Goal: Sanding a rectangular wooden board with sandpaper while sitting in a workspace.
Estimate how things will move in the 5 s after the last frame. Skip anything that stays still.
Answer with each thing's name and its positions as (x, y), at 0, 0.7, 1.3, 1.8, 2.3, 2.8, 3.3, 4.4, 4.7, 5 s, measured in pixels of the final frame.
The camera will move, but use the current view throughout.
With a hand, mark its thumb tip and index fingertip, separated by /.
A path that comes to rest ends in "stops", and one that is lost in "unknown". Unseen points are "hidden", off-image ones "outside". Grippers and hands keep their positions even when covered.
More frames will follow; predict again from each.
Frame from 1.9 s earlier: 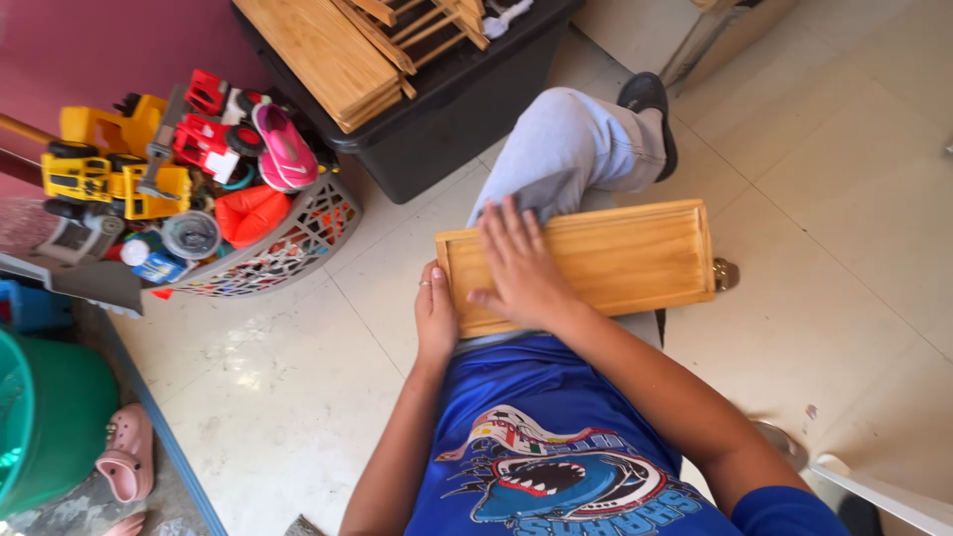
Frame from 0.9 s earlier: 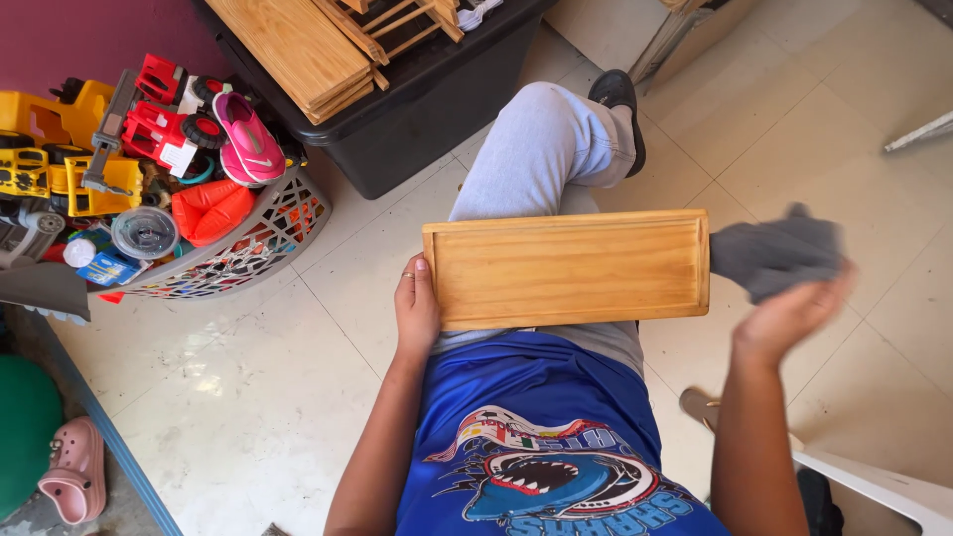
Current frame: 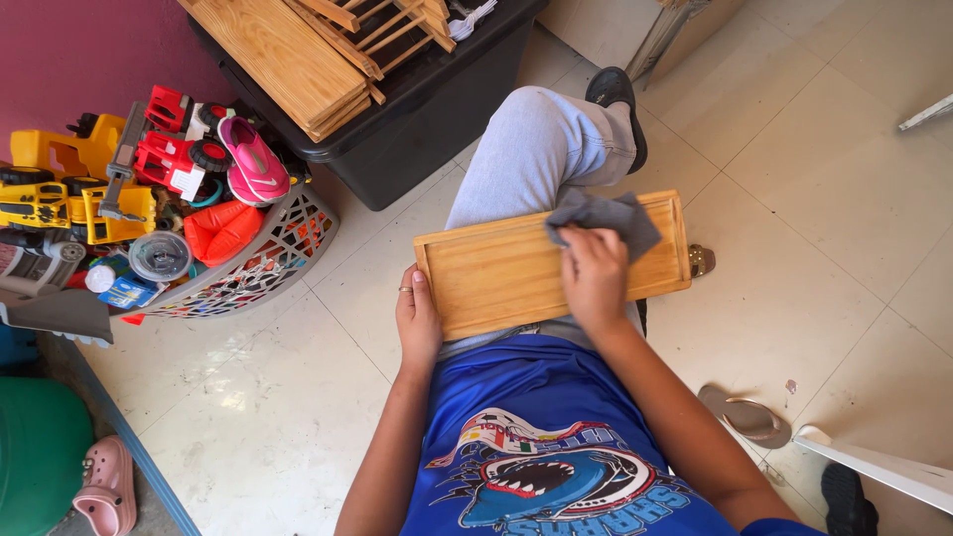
rectangular wooden tray: (551, 265) (555, 272) (556, 265) (569, 272) (563, 266) (562, 266) (568, 266) (566, 265) (567, 258) (576, 272)
gray cloth: (603, 222) (633, 219) (533, 225) (511, 250) (511, 250) (511, 250) (511, 250) (504, 229) (454, 235) (530, 241)
right hand: (566, 250)/(563, 231) (627, 264)/(613, 244) (500, 290)/(496, 253) (701, 265)/(697, 205) unknown

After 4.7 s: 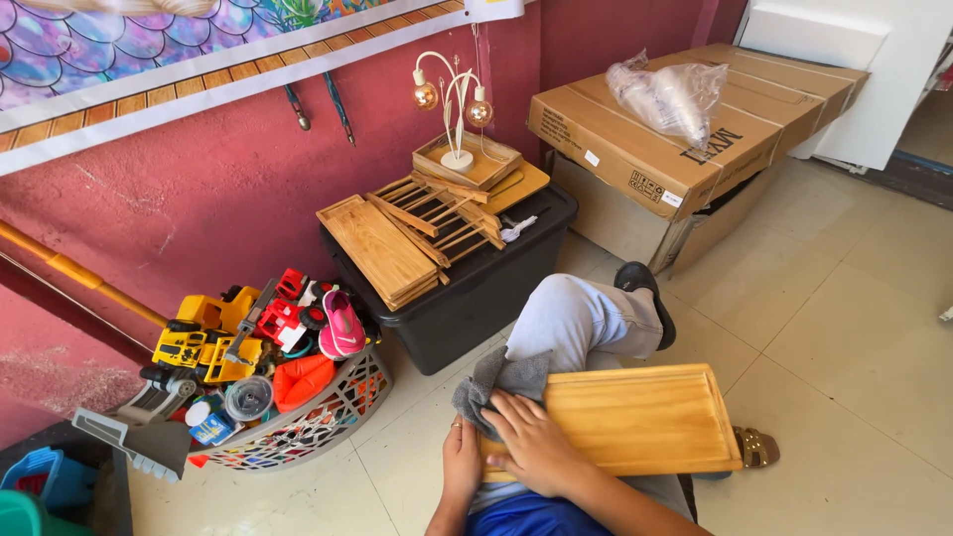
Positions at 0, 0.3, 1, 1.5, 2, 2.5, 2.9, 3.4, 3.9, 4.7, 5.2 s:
rectangular wooden tray: (602, 421) (610, 433) (610, 423) (603, 434) (612, 424) (619, 431) (612, 431) (618, 434) (611, 431) stops
gray cloth: (499, 387) (564, 399) (530, 388) (682, 405) (568, 394) (533, 387) (688, 402) (506, 429) (714, 443) (521, 457) (685, 448)
left hand: (470, 418)/(479, 404) (474, 413)/(491, 406) (471, 416)/(489, 415) (479, 411)/(498, 411) (471, 415)/(492, 416) (476, 417)/(493, 416) (480, 411)/(497, 416) (476, 416)/(493, 424) stops
right hand: (484, 465)/(488, 410) (558, 448)/(564, 404) (483, 462)/(500, 404) (649, 436)/(677, 404) (508, 453)/(538, 395) (534, 456)/(525, 408) (686, 433)/(692, 406) (501, 499)/(502, 475) (691, 471)/(709, 472) (539, 483)/(540, 482) (666, 483)/(673, 469)

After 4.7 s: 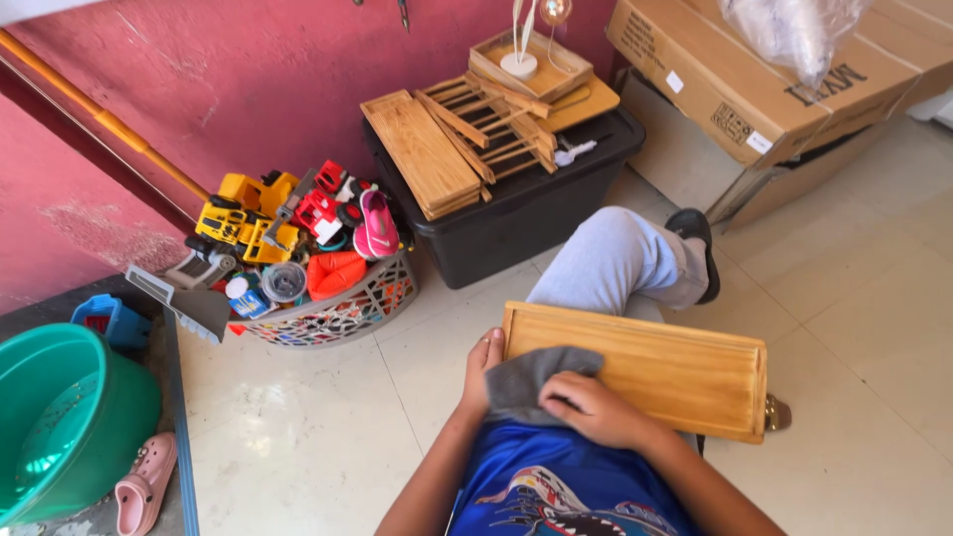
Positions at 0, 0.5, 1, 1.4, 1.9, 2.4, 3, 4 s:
rectangular wooden tray: (634, 371) (627, 371) (637, 376) (637, 377) (622, 367) (624, 358) (615, 367) (609, 363)
gray cloth: (536, 380) (703, 399) (593, 373) (602, 378) (705, 362) (548, 340) (687, 366) (692, 425)
left hand: (496, 333)/(513, 345) (498, 335)/(515, 345) (496, 333)/(513, 342) (499, 333)/(515, 342) (501, 334)/(515, 343) (487, 342)/(503, 343) (494, 340)/(503, 327) (491, 378)/(501, 339)
right hand: (550, 407)/(551, 406) (675, 427)/(686, 416) (549, 398)/(552, 384) (554, 421)/(563, 357) (674, 357)/(744, 339) (494, 382)/(508, 317) (674, 363)/(692, 332) (743, 399)/(693, 387)

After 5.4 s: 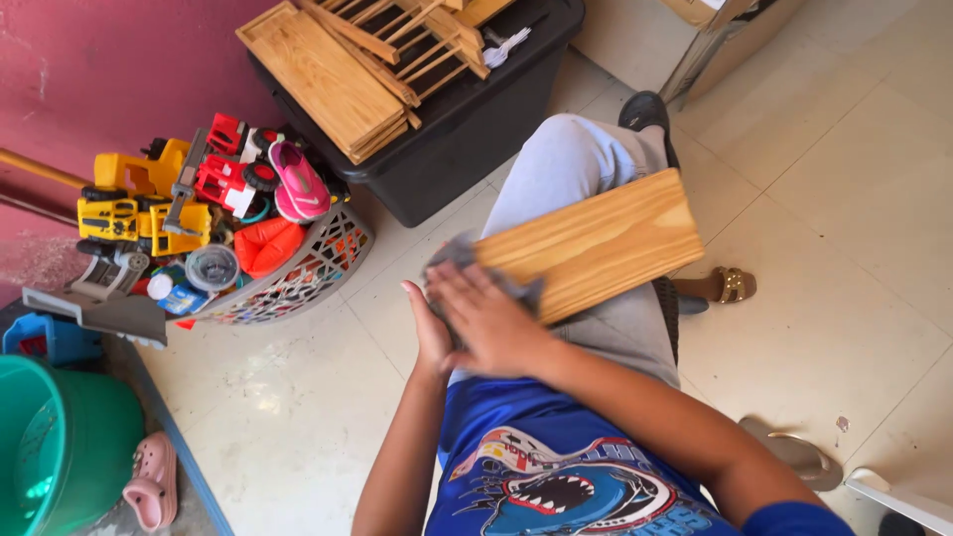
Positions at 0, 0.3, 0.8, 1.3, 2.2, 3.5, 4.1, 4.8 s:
rectangular wooden tray: (573, 256) (587, 253) (597, 249) (586, 244) (576, 260) (595, 257) (549, 257) (594, 229)
gray cloth: (479, 277) (485, 278) (498, 302) (506, 327) (618, 185) (622, 208) (628, 196) (590, 264)
left hand: (407, 283)/(443, 254) (406, 291)/(442, 261) (397, 314)/(416, 282) (424, 273)/(435, 254) (509, 314)/(501, 284) (534, 355)/(535, 326) (479, 317)/(478, 290) (467, 284)/(495, 269)
right hand: (450, 349)/(447, 273) (441, 309)/(433, 253) (457, 340)/(450, 320) (494, 296)/(500, 322) (595, 211)/(634, 168) (612, 224)/(597, 194) (646, 173)/(650, 162) (572, 273)/(609, 248)

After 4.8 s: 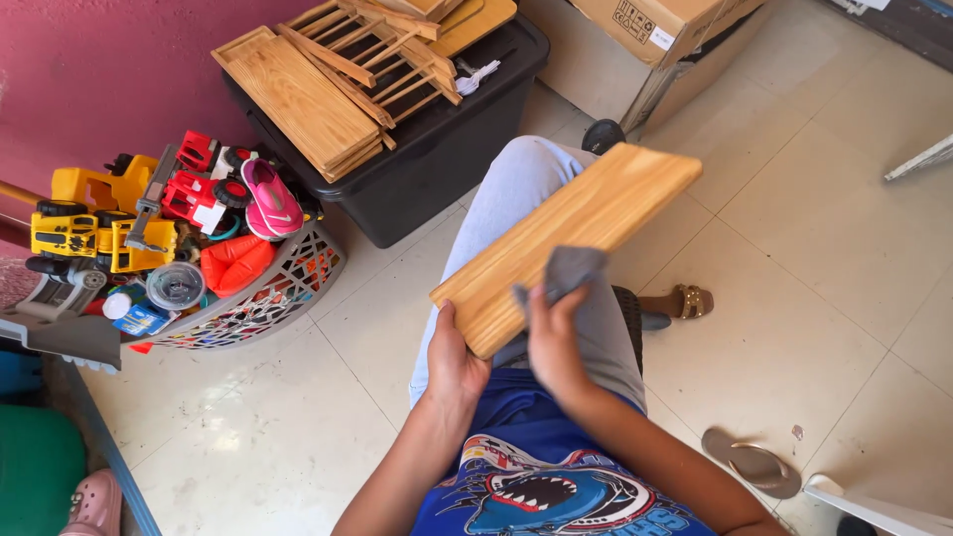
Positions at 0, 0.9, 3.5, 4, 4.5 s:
rectangular wooden tray: (563, 249) (535, 274) outside hidden hidden
gray cloth: (560, 283) (504, 354) stops
left hand: (443, 302)/(470, 287) (431, 296)/(439, 281) (473, 298)/(482, 288) (516, 342)/(528, 328) (408, 324)/(418, 313)
right hand: (544, 288)/(577, 266) (688, 247)/(696, 247) outside outside (605, 353)/(609, 319)

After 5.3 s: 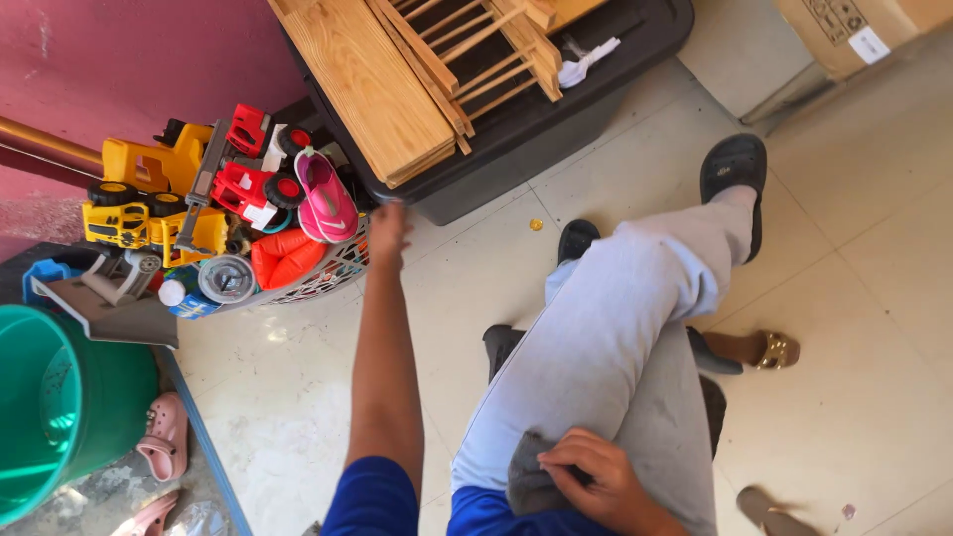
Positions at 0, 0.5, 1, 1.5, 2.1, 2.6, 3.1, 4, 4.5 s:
gray cloth: (539, 473) (529, 464) (523, 465) (525, 464) (500, 439) (513, 463) outside (659, 449) (642, 403)
rectangular wooden tray: (366, 83) (375, 78) (369, 56) (338, 113) (367, 152) (394, 221) (523, 353) outside (598, 477)
left hand: (403, 203)/(399, 210) (378, 170)/(400, 180) (369, 138)/(379, 147) (307, 198)/(315, 188) (350, 227)/(349, 206) (360, 303)/(364, 255) (435, 426)/(433, 372) (488, 438)/(485, 415) (447, 396)/(449, 373)
right hand: (546, 470)/(544, 461) (542, 439)/(539, 430) (536, 445)/(538, 438) (537, 461)/(538, 450) (554, 468)/(535, 457) (571, 503)/(578, 500) outside (575, 499)/(581, 446) (607, 503)/(624, 453)

